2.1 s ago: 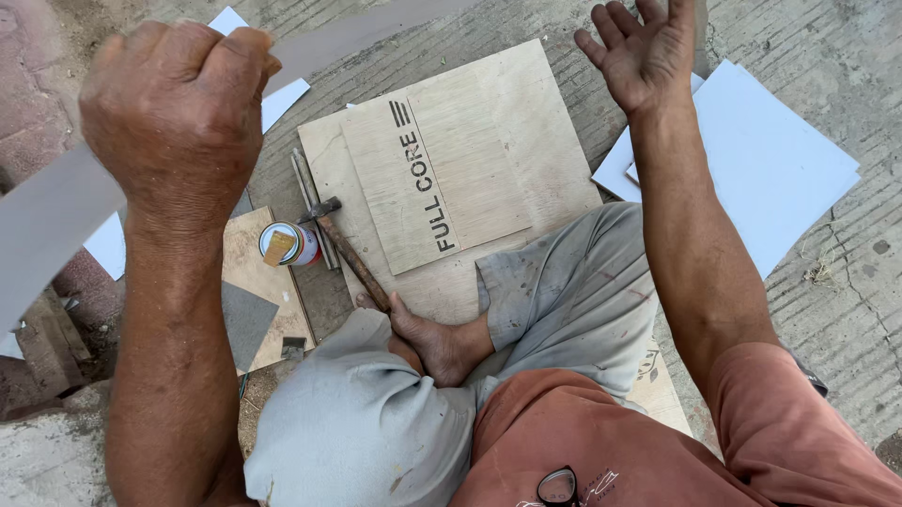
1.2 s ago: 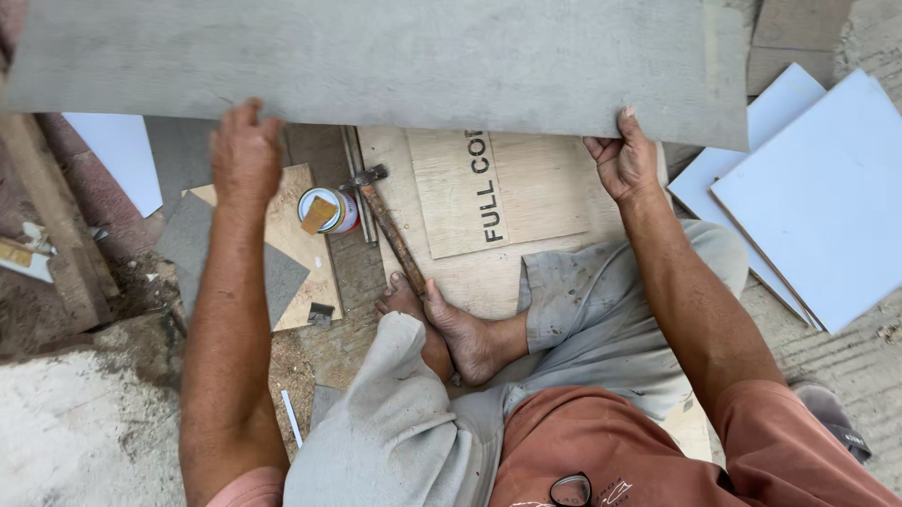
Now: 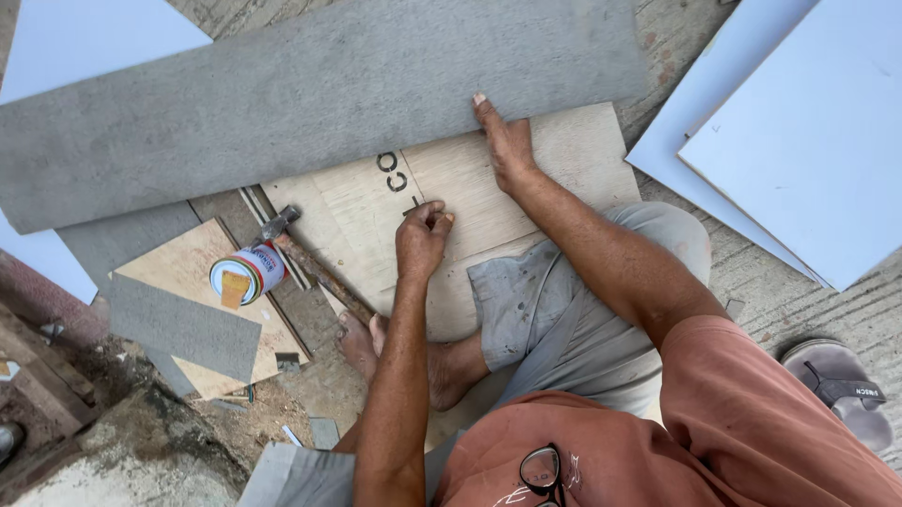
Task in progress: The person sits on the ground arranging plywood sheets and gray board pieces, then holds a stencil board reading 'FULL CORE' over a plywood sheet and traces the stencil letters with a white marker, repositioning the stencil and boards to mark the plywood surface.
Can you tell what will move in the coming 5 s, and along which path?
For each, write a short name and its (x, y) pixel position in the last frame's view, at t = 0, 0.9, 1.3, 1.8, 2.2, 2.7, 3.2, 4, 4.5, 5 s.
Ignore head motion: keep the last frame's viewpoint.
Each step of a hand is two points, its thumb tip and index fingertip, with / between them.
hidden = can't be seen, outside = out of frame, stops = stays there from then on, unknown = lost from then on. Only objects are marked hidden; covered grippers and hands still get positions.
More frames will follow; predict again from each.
long gray laminate strip: (324, 96) (371, 97) (334, 100) (328, 93) (331, 87) (295, 116) stops
plain plywood rectangle: (465, 190) (465, 190) (467, 189) (463, 186) (422, 249) (273, 259) (497, 84) (476, 75) stops
plywood piece printed FULL CORE: (369, 214) (337, 226) (359, 215) (359, 215) (359, 215) (359, 215) (359, 215) (346, 210) (344, 207) (360, 233)
left hand: (452, 218)/(441, 206) (417, 256)/(398, 220) (447, 244)/(419, 226) (454, 221)/(452, 217) (396, 294)/(390, 290) (289, 335)/(269, 323) (414, 84)/(414, 61) (399, 231)/(334, 216) (383, 220)/(320, 218) (395, 256)/(349, 259)
right hand: (480, 96)/(487, 99) (486, 84)/(528, 70) (487, 86)/(518, 77) (476, 91)/(487, 95) (487, 78)/(482, 89) (430, 182)/(423, 204) (455, 155)/(434, 123) (445, 183)/(422, 146) (445, 166)/(432, 134) (423, 259)/(418, 213)

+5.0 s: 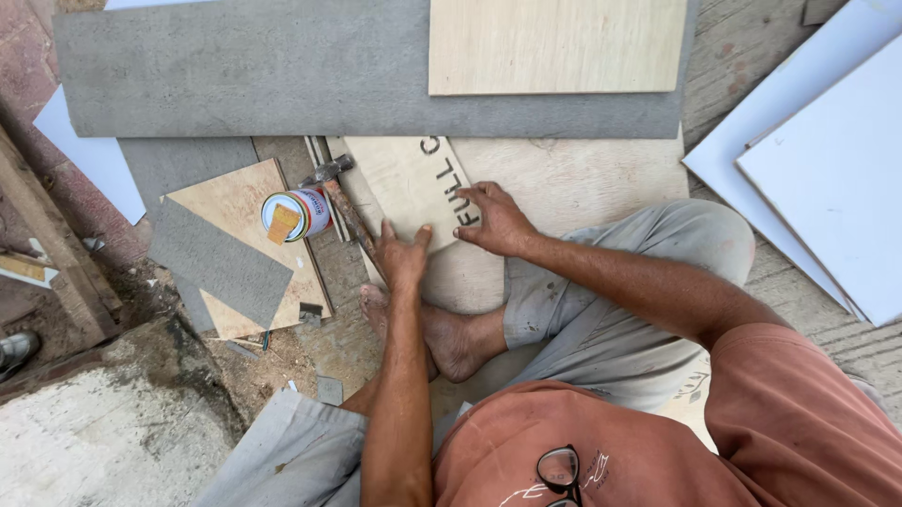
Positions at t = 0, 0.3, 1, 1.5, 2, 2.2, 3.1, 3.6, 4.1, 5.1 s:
plain plywood rectangle: (554, 39) (554, 39) (548, 52) (547, 44) (544, 64) (541, 78) (567, 65) (573, 72) (576, 66) (565, 79)
plywood piece printed FULL CORE: (411, 186) (401, 251) (85, 406) (268, 350) stops
left hand: (428, 228)/(382, 224) (393, 319)/(395, 318) (397, 291)/(393, 290) (407, 282)/(397, 275) (361, 130)/(347, 100) (441, 105)/(407, 81) (437, 118)/(404, 103) (434, 121)/(403, 107) (441, 128)/(413, 110) (446, 132)/(421, 113)
right hand: (457, 234)/(460, 189) (472, 319)/(466, 271) (591, 108)/(619, 65) (665, 46)/(708, 15) (645, 94)/(708, 38) (665, 107)/(717, 55) (656, 101)/(677, 72) (657, 99)/(669, 75) (664, 96)/(671, 63) (665, 113)/(674, 86)

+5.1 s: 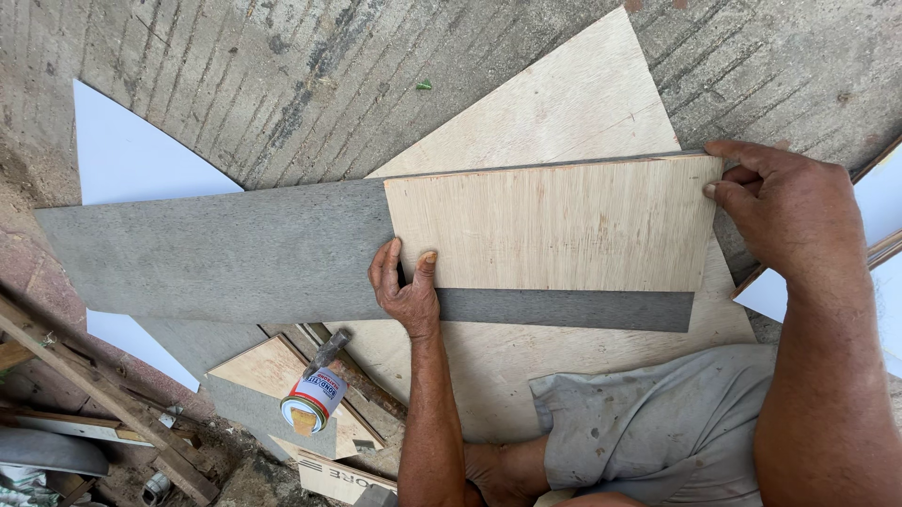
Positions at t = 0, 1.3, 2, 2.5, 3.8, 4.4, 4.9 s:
plain plywood rectangle: (550, 228) (534, 221) (527, 226) (557, 225) (523, 202) stops
left hand: (435, 255)/(401, 243) (397, 248)/(365, 242) (396, 247)/(362, 242) (433, 244)/(404, 232) (406, 361)/(390, 348) (363, 388)/(351, 390) (366, 357)/(291, 340)
right hand: (711, 192)/(718, 149) (707, 175)/(707, 125) (664, 168)/(689, 113) (732, 163)/(746, 134) unknown

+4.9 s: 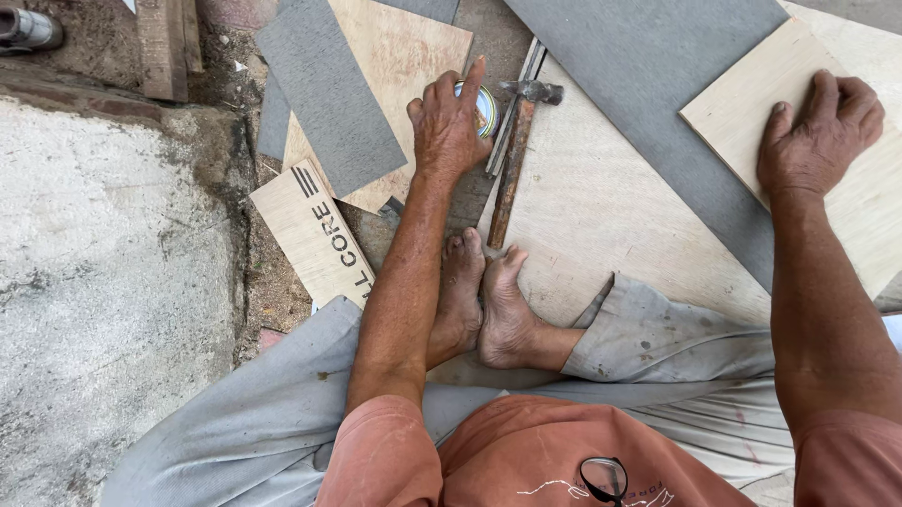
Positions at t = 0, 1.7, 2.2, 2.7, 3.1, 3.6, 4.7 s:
white marker-like cutter: hidden hidden hidden (335, 410) (361, 367) (305, 323) (556, 96)
right hand: (788, 109)/(816, 76) (795, 96)/(851, 59) unknown

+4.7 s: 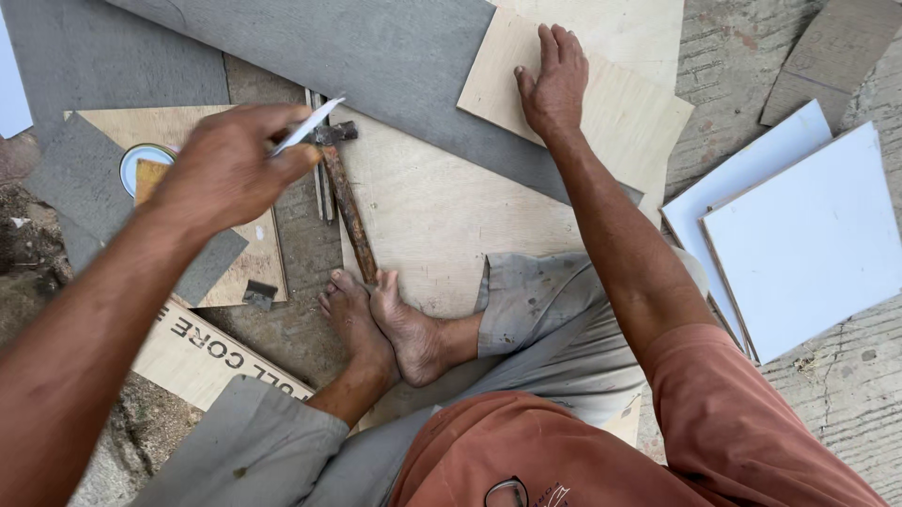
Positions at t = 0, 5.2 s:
white marker-like cutter: (304, 127) (282, 243)
left hand: (308, 159)/(305, 142) (265, 258)/(253, 253)
right hand: (517, 67)/(545, 19) (495, 46)/(532, 10)

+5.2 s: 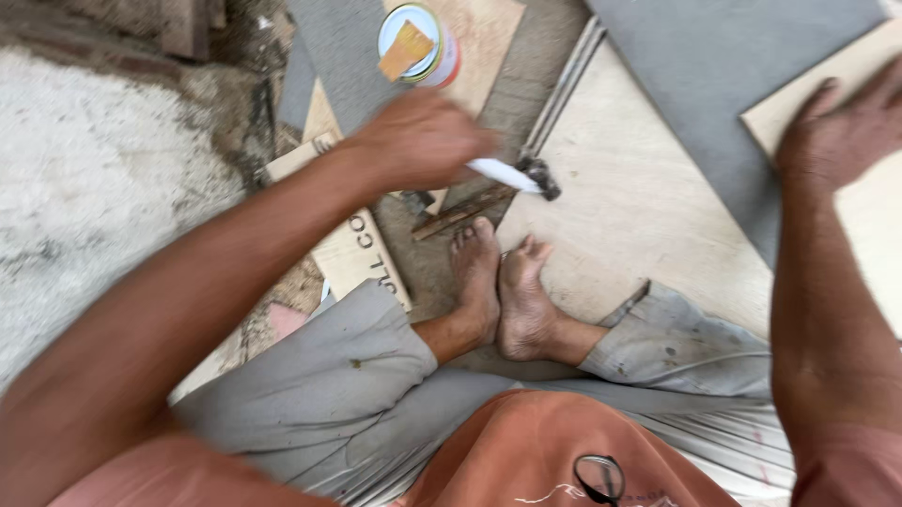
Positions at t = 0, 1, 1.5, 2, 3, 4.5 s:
plywood piece printed FULL CORE: (345, 239) (345, 224) (329, 166) outside (740, 233) (753, 239)
white marker-like cutter: (500, 173) (322, 257) (229, 218) outside (623, 150) (626, 155)
left hand: (465, 173)/(455, 162) (349, 252)/(340, 243) (297, 238)/(283, 220) (888, 220)/(898, 146) (626, 176)/(616, 162) (624, 184)/(622, 169)
right hand: (833, 64)/outside (794, 204)/(837, 174) (745, 209)/(785, 171) outside (662, 279)/(711, 214) (688, 275)/(711, 215)

